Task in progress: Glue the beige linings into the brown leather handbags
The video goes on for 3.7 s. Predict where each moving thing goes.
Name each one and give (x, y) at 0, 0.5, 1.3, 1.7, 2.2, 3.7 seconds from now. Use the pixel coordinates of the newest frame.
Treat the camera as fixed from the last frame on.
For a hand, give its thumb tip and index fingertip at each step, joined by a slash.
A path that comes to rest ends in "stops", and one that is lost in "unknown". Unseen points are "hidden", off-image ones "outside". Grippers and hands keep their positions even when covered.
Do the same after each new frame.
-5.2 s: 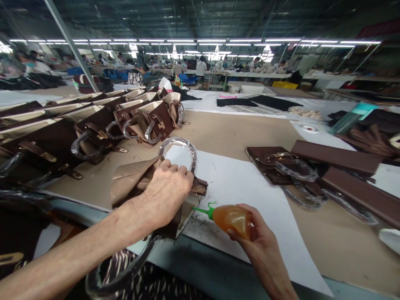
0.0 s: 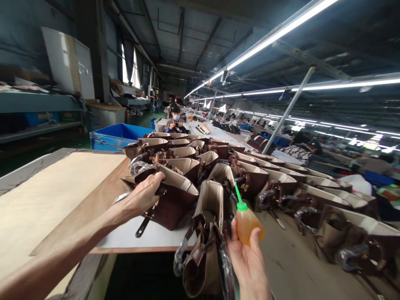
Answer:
amber glue bottle with green nozzle: (248, 225) (252, 223) (249, 225) (247, 223) (236, 221) (285, 259)
brown handbag with beige lining: (208, 233) (208, 233) (211, 224) (209, 227) (207, 213) (217, 210)
left hand: (157, 196)/(163, 182) (169, 254)/(163, 228) (192, 213)/(199, 205) (180, 272)/(174, 238) (196, 238)/(195, 216) (207, 226)/(203, 220)
right hand: (255, 225)/(241, 220) (256, 225)/(240, 217) (257, 224)/(243, 218) (254, 222)/(242, 216) (244, 223)/(233, 215) (295, 260)/(286, 254)

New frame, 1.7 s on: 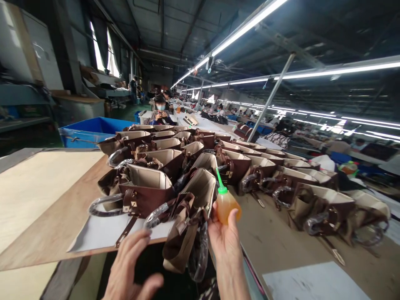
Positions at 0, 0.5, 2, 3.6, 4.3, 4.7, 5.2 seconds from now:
amber glue bottle with green nozzle: (227, 207) (216, 206) (261, 234) (227, 209) (219, 204) (224, 209) (228, 206)
brown handbag with beige lining: (191, 215) (190, 202) (200, 198) (196, 202) stops
left hand: (161, 262)/(153, 231) (180, 227)/(178, 206) (189, 215)/(187, 209) (129, 200)/(124, 207) (145, 202)/(137, 216) (135, 218)/(127, 210) (181, 250)/(179, 230)
right hand: (234, 205)/(224, 201) (223, 208)/(215, 201) (269, 234)/(262, 229) (234, 205)/(225, 201) (227, 202)/(220, 199) (232, 209)/(223, 204) (236, 207)/(227, 202)

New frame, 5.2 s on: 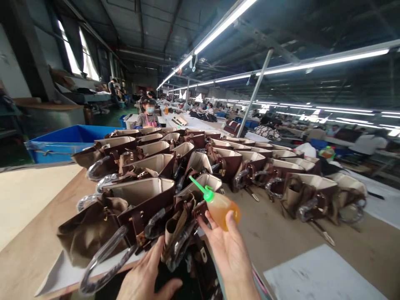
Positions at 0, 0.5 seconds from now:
amber glue bottle with green nozzle: (223, 210) (228, 196)
left hand: (175, 267)/(173, 243) (198, 239)/(194, 247)
right hand: (230, 210)/(221, 205) (235, 196)/(229, 194)

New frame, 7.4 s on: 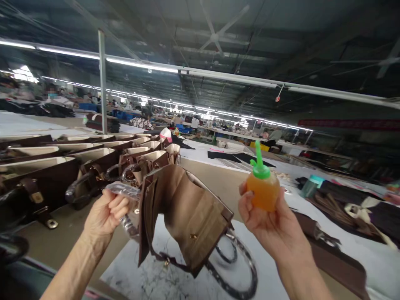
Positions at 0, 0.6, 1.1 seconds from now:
amber glue bottle with green nozzle: (263, 190) (213, 186) (215, 189)
brown handbag with beige lining: hidden (177, 239) (175, 227)
right hand: (278, 187)/(255, 179) (223, 182)/(210, 183) (224, 185)/(213, 184)

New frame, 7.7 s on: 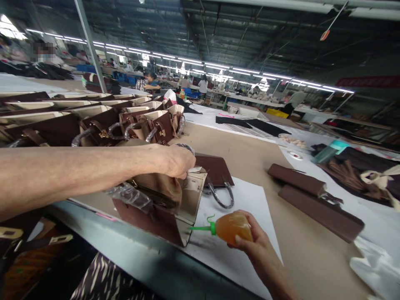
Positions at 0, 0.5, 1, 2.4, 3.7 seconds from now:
amber glue bottle with green nozzle: (233, 228) (224, 209) (221, 204) (216, 224) (215, 261)
brown handbag with beige lining: (162, 203) (155, 211) (152, 214) (147, 223) (148, 223)
left hand: (182, 175)/(181, 173) (168, 194)/(166, 186) (160, 204)/(165, 195) (158, 215)/(160, 205) (159, 218)/(160, 205)
right hand: (237, 234)/(237, 215) (223, 215)/(232, 199) (215, 208)/(222, 193) (216, 228)/(222, 213) (217, 264)/(219, 245)

